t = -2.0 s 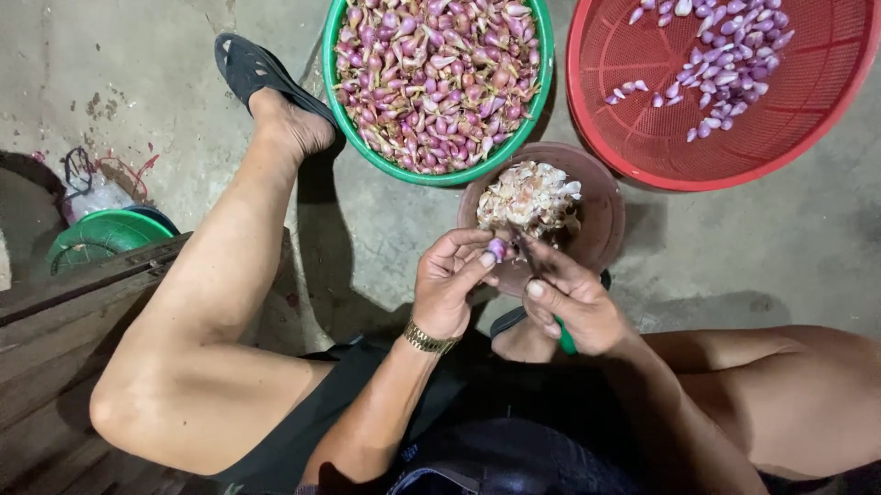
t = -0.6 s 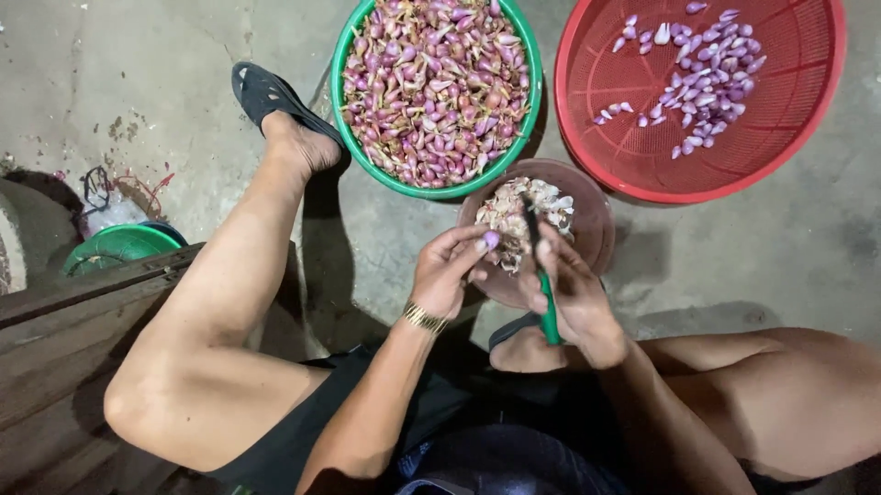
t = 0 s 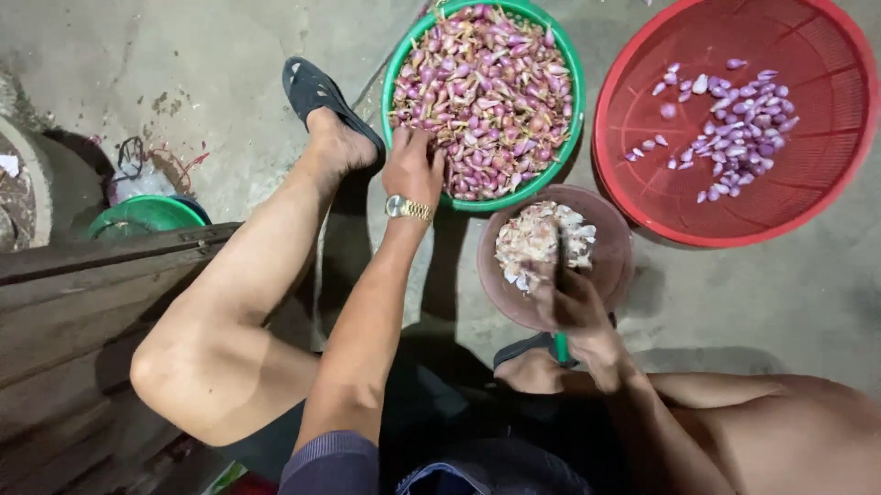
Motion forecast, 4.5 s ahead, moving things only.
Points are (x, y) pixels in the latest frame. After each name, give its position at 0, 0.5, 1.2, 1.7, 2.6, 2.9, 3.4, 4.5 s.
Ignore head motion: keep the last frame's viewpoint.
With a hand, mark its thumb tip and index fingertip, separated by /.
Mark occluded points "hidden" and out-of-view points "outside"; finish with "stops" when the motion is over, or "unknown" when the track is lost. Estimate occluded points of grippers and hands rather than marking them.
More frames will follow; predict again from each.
green-handled knife: (560, 296) (525, 293) (540, 291) (542, 295) (538, 320) (545, 315) (536, 317) (536, 321)
small purple shallot: hidden (420, 145) (499, 286) (511, 286) (510, 301) (516, 292) (505, 289) (503, 289)
left hand: (440, 152)/(431, 135) (427, 148)/(422, 137) (495, 294)/(501, 287) (513, 296)/(514, 273) (517, 307)/(507, 295) (510, 298)/(511, 271) (515, 298)/(503, 281) (504, 293)/(493, 276)
right hand: (535, 279)/(543, 284) (513, 284)/(520, 245) (506, 294)/(529, 235) (525, 295)/(527, 245) (535, 327)/(522, 285) (545, 311)/(534, 277) (536, 330)/(528, 278) (534, 331)/(520, 285)

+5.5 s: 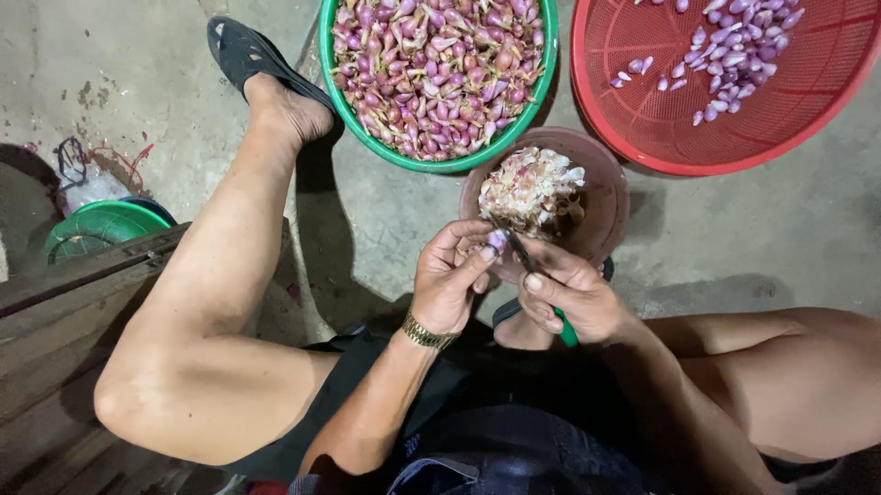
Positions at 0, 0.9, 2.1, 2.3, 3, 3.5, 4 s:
green-handled knife: (533, 278) (542, 271) (555, 262) (576, 251) (584, 235) (564, 244) (537, 266)
small purple shallot: (496, 241) (480, 237) (604, 154) (536, 196) (525, 211) (660, 34) hidden
left hand: (491, 251)/(486, 228) (476, 244)/(473, 225) (592, 142)/(586, 148) (530, 197)/(526, 193) (524, 214)/(517, 205) (497, 214)/(500, 188) (480, 236)/(476, 223)
right hand: (531, 278)/(516, 232) (534, 268)/(534, 219) (552, 223)/(543, 206) (562, 226)/(582, 178) (558, 226)/(588, 176) (531, 227)/(533, 242) (534, 254)/(516, 220)

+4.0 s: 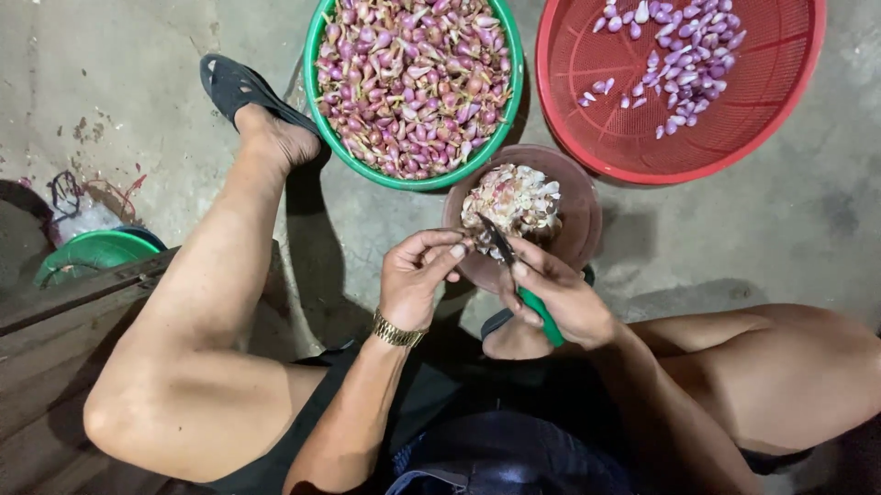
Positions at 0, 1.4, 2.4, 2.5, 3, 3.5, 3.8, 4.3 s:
small purple shallot: (465, 243) (483, 265) (480, 260) (482, 263) (487, 252) (486, 258) (485, 260) (488, 252)
left hand: (462, 251)/(458, 238) (491, 267)/(482, 260) (489, 268)/(476, 254) (492, 268)/(481, 257) (477, 257)/(480, 240) (482, 265)/(476, 247) (483, 268)/(476, 251) (482, 265)/(479, 238)
right hand: (514, 265)/(496, 234) (512, 296)/(495, 250) (518, 304)/(503, 251) (517, 298)/(502, 254) (529, 280)/(519, 241) (522, 302)/(503, 250) (517, 303)/(495, 257) (524, 289)/(507, 247)

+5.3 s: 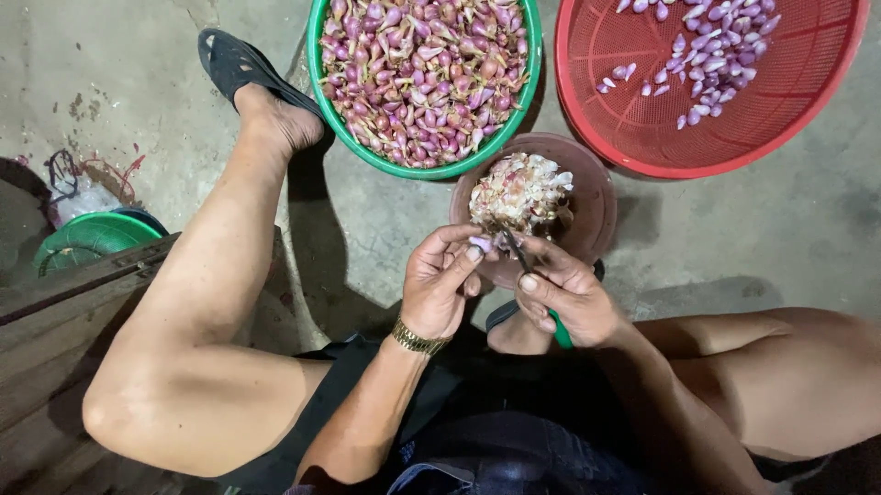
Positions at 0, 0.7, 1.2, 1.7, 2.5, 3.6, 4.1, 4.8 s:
green-handled knife: (533, 279) (535, 278) (524, 284) (531, 282) (527, 285) (559, 251) (533, 254) (524, 275)
small purple shallot: (480, 245) (486, 244) (491, 255) (493, 252) (485, 254) (646, 99) hidden hidden
left hand: (476, 251)/(475, 229) (485, 255)/(481, 230) (482, 259)/(480, 240) (485, 259)/(484, 239) (489, 264)/(483, 243) (471, 122)/(464, 102) (445, 103)/(441, 91) (477, 241)/(476, 218)
right hand: (529, 283)/(522, 239) (528, 274)/(523, 231) (520, 296)/(505, 236) (527, 289)/(512, 238) (525, 294)/(506, 247) (535, 242)/(544, 240) (513, 244)/(526, 205) (520, 274)/(498, 225)

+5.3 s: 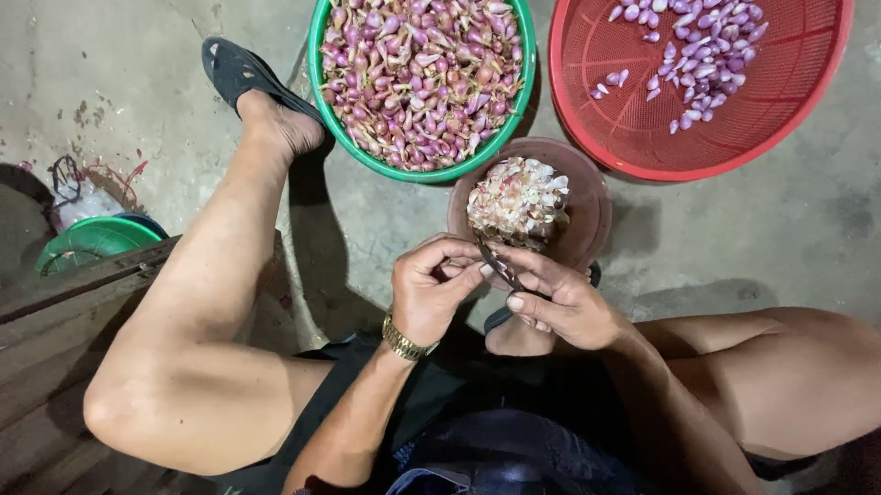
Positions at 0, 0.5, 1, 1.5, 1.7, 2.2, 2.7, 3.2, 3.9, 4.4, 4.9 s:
green-handled knife: (516, 286) (527, 286) (539, 281) (523, 289) (527, 289) (527, 294) (530, 289) (528, 289) (546, 268) (558, 258) (525, 262)
small purple shallot: (486, 264) (496, 260) (479, 251) (489, 266) (504, 273) (487, 258) (491, 258) (491, 254) (480, 241) (591, 111) (591, 111)
left hand: (487, 268)/(478, 254) (493, 270)/(489, 254) (474, 259)/(466, 246) (496, 267)/(487, 263) (505, 276)/(500, 270) (482, 264)/(478, 252) (481, 260)/(483, 248) (484, 264)/(483, 243) (472, 247)/(470, 233) (426, 141)/(424, 126) (426, 126)/(424, 111)
right hand: (514, 300)/(496, 246) (522, 291)/(512, 248) (537, 289)/(519, 235) (520, 296)/(502, 252) (524, 285)/(508, 250) (527, 310)/(505, 254) (529, 301)/(508, 248) (526, 290)/(509, 237) (539, 256)/(529, 217) (540, 232)/(542, 257) (505, 260)/(509, 208)

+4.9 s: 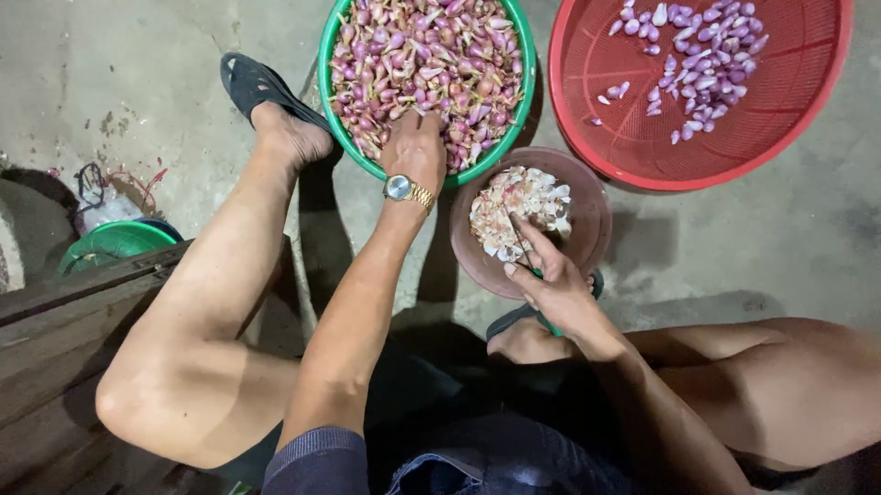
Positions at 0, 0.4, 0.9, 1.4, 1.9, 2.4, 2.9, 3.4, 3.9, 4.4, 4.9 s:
green-handled knife: (530, 272) (525, 268) (529, 274) (542, 272) (536, 285) (527, 302) stops
small purple shallot: hidden hidden (456, 177) (511, 274) (495, 260) (494, 266) (507, 275) (489, 264) (506, 274) (498, 265) (497, 264)
left hand: (437, 140)/(435, 126) (438, 146)/(435, 135) (449, 177)/(452, 165) (499, 287)/(502, 282) (495, 277)/(499, 256) (496, 280)/(488, 263) (510, 283)/(505, 271) (495, 276)/(482, 259) (509, 283)/(500, 274) (492, 271)/(491, 253) (493, 271)/(488, 255)
right hand: (511, 270)/(515, 220) (517, 268)/(519, 236) (524, 266)/(517, 231) (520, 273)/(529, 224) (534, 282)/(521, 242) (522, 319)/(509, 262) (526, 304)/(514, 261) (526, 316)/(512, 263) (526, 302)/(516, 261) stops

